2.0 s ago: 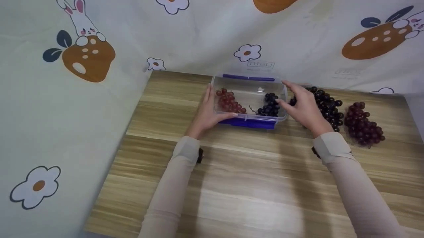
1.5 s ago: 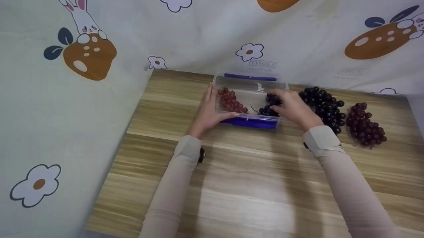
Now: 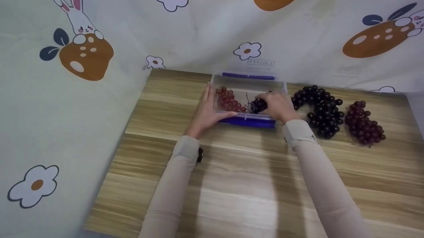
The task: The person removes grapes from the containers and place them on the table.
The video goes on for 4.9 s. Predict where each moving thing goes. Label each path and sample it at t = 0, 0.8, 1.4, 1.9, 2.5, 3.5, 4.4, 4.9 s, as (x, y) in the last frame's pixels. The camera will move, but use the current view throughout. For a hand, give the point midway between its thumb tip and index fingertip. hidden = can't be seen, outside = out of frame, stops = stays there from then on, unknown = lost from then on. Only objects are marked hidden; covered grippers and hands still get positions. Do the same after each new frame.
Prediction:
small bunch of dark purple grapes: (262, 104) (263, 106) (262, 105) (263, 103) (261, 99) (265, 92) (274, 87) (285, 92)
right hand: (255, 107) (260, 108) (259, 107) (257, 106) (258, 99) (259, 88) (268, 82) (279, 86)

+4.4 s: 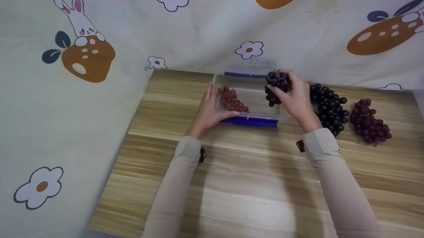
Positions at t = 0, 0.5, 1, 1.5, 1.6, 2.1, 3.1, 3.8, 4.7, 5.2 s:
small bunch of dark purple grapes: (276, 87) (286, 92) (300, 99) (310, 103) (310, 105) (321, 115) (340, 135) (352, 147) (319, 153) (314, 155)
right hand: (270, 81) (282, 85) (295, 91) (304, 92) (306, 93) (317, 104) (337, 125) (352, 138) (317, 147) (306, 149)

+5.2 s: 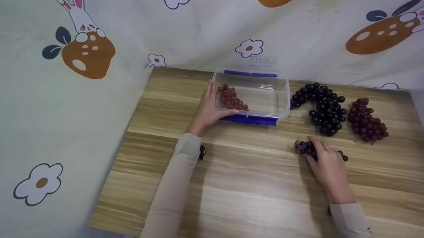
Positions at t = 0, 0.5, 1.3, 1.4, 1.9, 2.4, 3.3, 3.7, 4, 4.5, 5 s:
right hand: (305, 147) (306, 145) (298, 125) (296, 121) (280, 102) (267, 92) (241, 89) (232, 91) (231, 94) (233, 103) (233, 110)

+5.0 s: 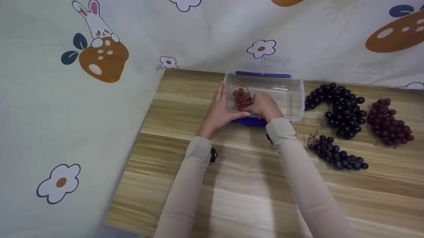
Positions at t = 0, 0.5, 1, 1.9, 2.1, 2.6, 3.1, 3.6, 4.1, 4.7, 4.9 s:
small bunch of light red grapes: (244, 100) (244, 100) (245, 100) (248, 98) (247, 98) (247, 98) (248, 96) (247, 93) (247, 89) (251, 86) (252, 85)
right hand: (244, 112) (245, 108) (247, 111) (252, 98) (249, 97) (246, 103) (250, 99) (249, 95) (249, 91) (252, 88) (252, 88)

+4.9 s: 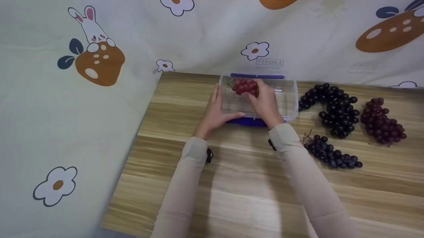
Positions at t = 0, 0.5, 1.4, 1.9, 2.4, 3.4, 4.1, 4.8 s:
small bunch of light red grapes: (246, 87) (254, 85) (287, 88) (316, 98) (340, 110) (376, 130) (388, 152) (385, 159)
right hand: (247, 89) (252, 87) (287, 90) (316, 98) (340, 111) (376, 134) (389, 157) (390, 163)

